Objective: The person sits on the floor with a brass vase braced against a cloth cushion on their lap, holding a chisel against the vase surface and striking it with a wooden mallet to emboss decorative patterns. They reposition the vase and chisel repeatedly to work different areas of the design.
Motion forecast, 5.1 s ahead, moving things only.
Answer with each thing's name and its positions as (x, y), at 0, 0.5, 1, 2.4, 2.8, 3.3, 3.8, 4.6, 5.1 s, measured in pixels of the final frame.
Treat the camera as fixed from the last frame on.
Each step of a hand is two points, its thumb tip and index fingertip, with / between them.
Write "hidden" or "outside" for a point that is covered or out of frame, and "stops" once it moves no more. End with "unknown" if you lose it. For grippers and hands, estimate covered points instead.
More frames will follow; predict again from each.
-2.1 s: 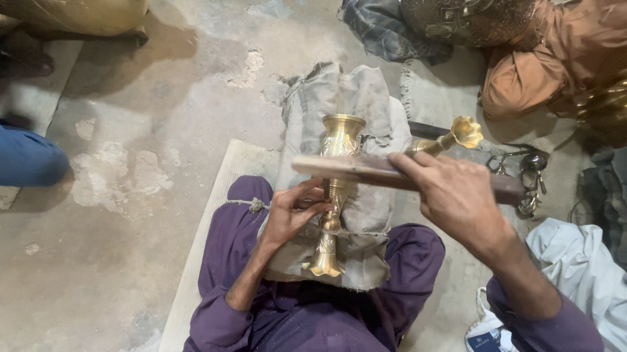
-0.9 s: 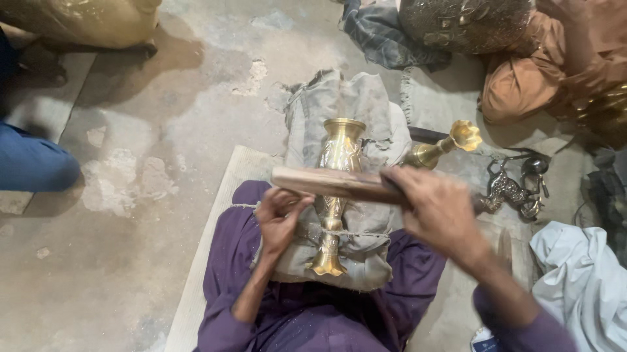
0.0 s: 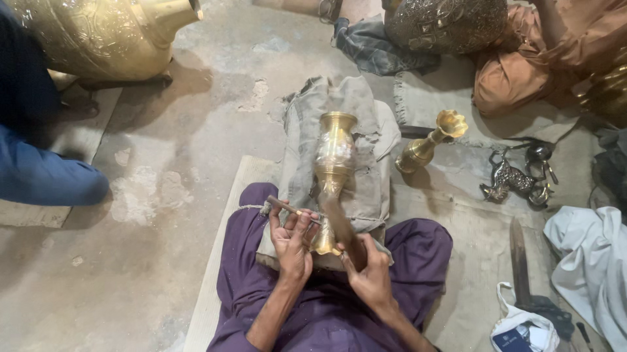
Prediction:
wooden mallet stick: (344, 232) (337, 235) (328, 236) (387, 194) (400, 191) (407, 196) (427, 188) (427, 180) (424, 180)
small metal chisel: (292, 209) (303, 218) (284, 220) (346, 186) (349, 185) (349, 184) (345, 186) stops
small engraved brass vase: (332, 179) (341, 182) (327, 181) (327, 166) stops
left hand: (305, 217)/(287, 201) (316, 234)/(300, 212) (298, 228)/(279, 213) (339, 199)/(354, 174) (339, 199)/(352, 176) stops
right hand: (344, 256)/(350, 241) (346, 262)/(346, 240) (348, 267)/(344, 242) (401, 224)/(403, 191) (423, 225)/(421, 185) (428, 225)/(424, 187) (423, 213)/(429, 180) (425, 208)/(434, 171) (445, 210)/(438, 171)

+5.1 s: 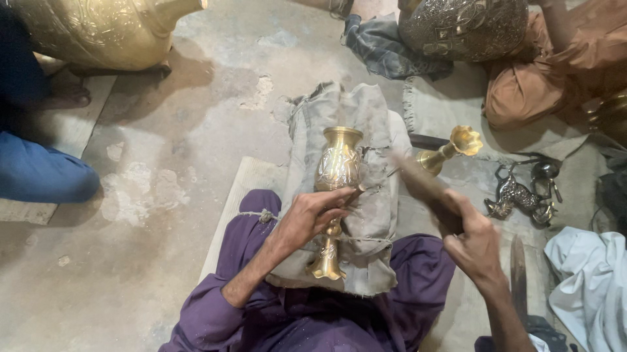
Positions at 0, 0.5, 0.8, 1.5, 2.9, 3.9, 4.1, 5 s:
wooden mallet stick: (431, 196) (430, 202) (426, 193) (404, 169) (419, 193) (396, 163) (389, 167) (419, 181)
small metal chisel: (348, 199) (343, 202) (344, 200) (335, 201) (334, 199) (329, 200) stops
left hand: (345, 215)/(353, 187) (339, 214)/(344, 187) (337, 215)/(344, 187) (330, 213)/(334, 187) (329, 213)/(333, 186) stops
right hand: (451, 228)/(447, 188) (447, 215)/(437, 186) (440, 210)/(436, 178) (417, 200)/(420, 154) (435, 193)/(403, 172) (431, 193)/(406, 160) (428, 195)/(406, 151) (430, 186)/(402, 165)

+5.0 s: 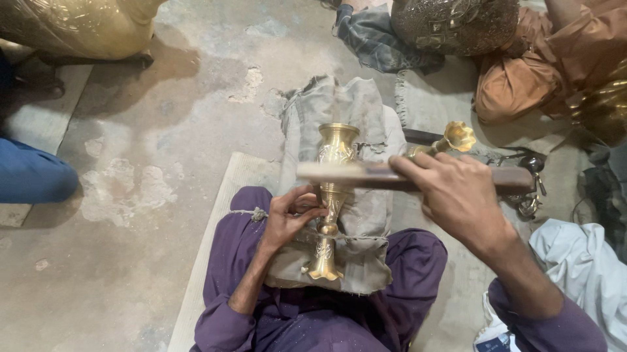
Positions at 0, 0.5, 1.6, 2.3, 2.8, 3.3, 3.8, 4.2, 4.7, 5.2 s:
wooden mallet stick: (413, 177) (389, 162) (415, 175) (324, 256) (337, 233) (422, 240) (387, 202) (416, 201) (418, 196) (420, 194)
small metal chisel: (319, 198) (317, 197) (320, 196) (294, 222) (289, 222) (319, 192) (339, 195) (336, 199) (336, 195) (332, 195)
left hand: (324, 209)/(322, 182) (323, 209)/(320, 182) (321, 206)/(317, 182) (311, 242)/(300, 214) (307, 231)/(288, 212) (323, 205)/(321, 177) (331, 211)/(341, 183) (331, 211)/(341, 184) (329, 208)/(336, 180) (326, 208)/(331, 181)
right hand: (424, 182)/(396, 161) (406, 176)/(387, 148) (428, 177)/(403, 164) (348, 281)/(344, 252) (343, 267)/(349, 237) (366, 255)/(377, 247) (398, 231)/(405, 195) (426, 214)/(416, 179) (427, 209)/(414, 174) (426, 206)/(413, 173)

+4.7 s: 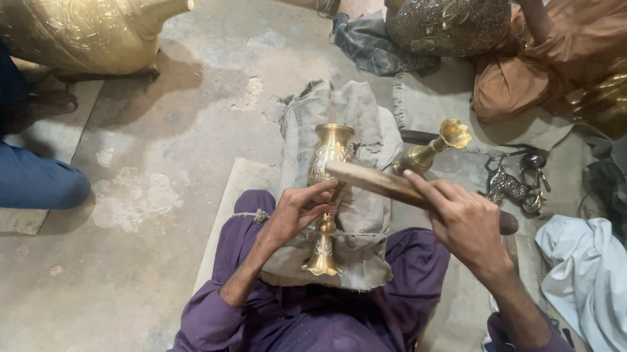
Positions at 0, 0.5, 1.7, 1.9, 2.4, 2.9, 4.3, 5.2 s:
wooden mallet stick: (416, 194) (419, 192) (434, 183) (400, 162) (401, 152) (396, 175) (408, 245) (407, 190)
small metal chisel: (336, 196) (332, 196) (328, 197) (326, 192) (331, 185) (309, 186) (290, 193) (338, 194)
left hand: (330, 209)/(335, 181) (327, 209)/(332, 182) (327, 209)/(328, 182) (332, 207)/(330, 181) (339, 198)/(336, 169) (326, 196)/(313, 171) (298, 207)/(285, 176) (332, 211)/(341, 183)
right hand: (426, 207)/(411, 172) (426, 204)/(411, 171) (429, 195)/(405, 160) (429, 193)/(408, 147) (419, 173)/(406, 134) (403, 204)/(400, 172) (367, 261)/(376, 248) (410, 224)/(417, 182)

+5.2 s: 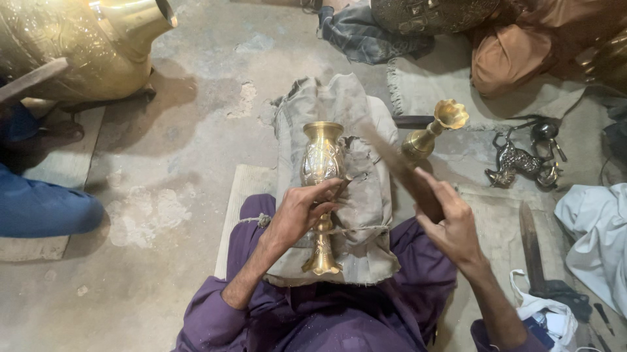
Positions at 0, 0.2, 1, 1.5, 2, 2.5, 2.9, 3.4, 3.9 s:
wooden mallet stick: (409, 178) (410, 193) (415, 179) (417, 183) (421, 181) (424, 178) (411, 158) (409, 155) (397, 157)
left hand: (335, 208)/(341, 178) (335, 208)/(340, 180) (336, 208)/(340, 180) (336, 209)/(339, 179) (335, 210)/(337, 181) (333, 210)/(336, 181) (332, 210)/(334, 182) (331, 209)/(331, 182) (330, 210)/(328, 183)
right hand: (416, 212)/(418, 169) (426, 214)/(412, 171) (437, 199)/(422, 162) (444, 203)/(424, 163) (441, 198)/(422, 162) (442, 189)/(423, 156) (437, 186)/(420, 151) (430, 181)/(413, 143) (420, 178)/(405, 138)

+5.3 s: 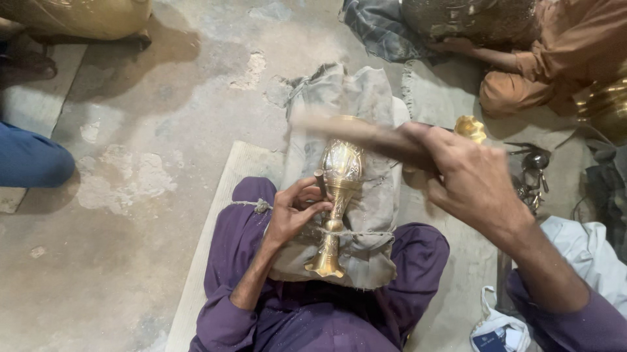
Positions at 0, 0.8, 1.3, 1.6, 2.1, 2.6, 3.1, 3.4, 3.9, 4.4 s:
wooden mallet stick: (397, 147) (424, 155) (426, 163) (409, 198) (405, 215) (415, 208) (413, 205) (429, 199) (431, 200) (441, 198)
small metal chisel: (322, 187) (318, 187) (315, 185) (248, 186) (272, 176) (344, 166) (360, 173) stops
left hand: (328, 204)/(324, 176) (327, 203)/(324, 176) (320, 193)/(314, 170) (267, 193)/(247, 178) (284, 189)/(272, 163) (340, 182)/(355, 157) (346, 181)/(370, 164) (347, 181)/(374, 166) (341, 179)/(368, 160) (343, 180)/(371, 165)
right hand: (429, 171)/(403, 132) (415, 164)/(400, 137) (417, 171)/(400, 148) (407, 229)/(404, 204) (372, 246)/(380, 234) (395, 243)/(413, 229) (393, 230)/(414, 225) (404, 222)/(424, 210) (415, 219)/(432, 203) (419, 223)/(439, 209)

